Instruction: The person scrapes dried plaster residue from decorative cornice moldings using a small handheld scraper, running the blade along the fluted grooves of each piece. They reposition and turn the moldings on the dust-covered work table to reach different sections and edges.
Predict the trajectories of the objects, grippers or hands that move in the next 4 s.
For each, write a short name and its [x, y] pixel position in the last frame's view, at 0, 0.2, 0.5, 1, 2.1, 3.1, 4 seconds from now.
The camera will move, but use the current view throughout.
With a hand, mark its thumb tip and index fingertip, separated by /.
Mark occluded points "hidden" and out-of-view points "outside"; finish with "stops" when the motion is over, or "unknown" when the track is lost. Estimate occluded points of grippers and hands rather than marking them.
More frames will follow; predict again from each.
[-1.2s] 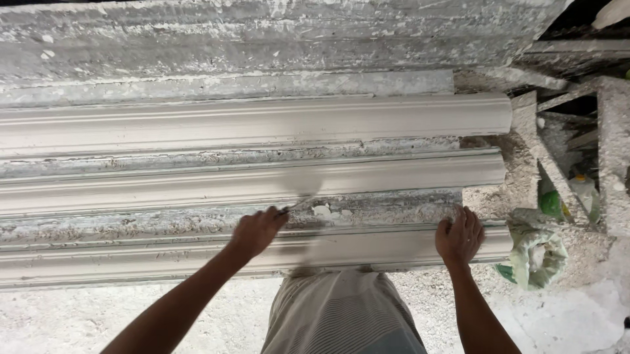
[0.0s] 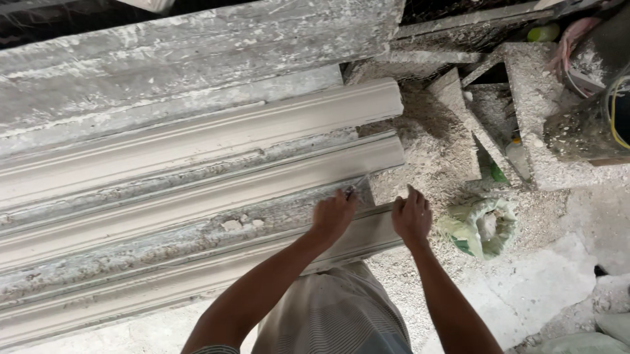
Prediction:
small metal scraper with dark handle: [349, 193] [379, 190] [371, 191] [324, 214] [126, 347] outside outside
left hand: [353, 203]/[355, 192] [379, 202]/[377, 195] [373, 204]/[373, 194] [322, 238]/[326, 223] outside outside outside
right hand: [398, 198]/[409, 183] [394, 200]/[404, 185] [394, 200]/[401, 185] [394, 153]/[400, 146] [208, 266]/[204, 256] outside outside

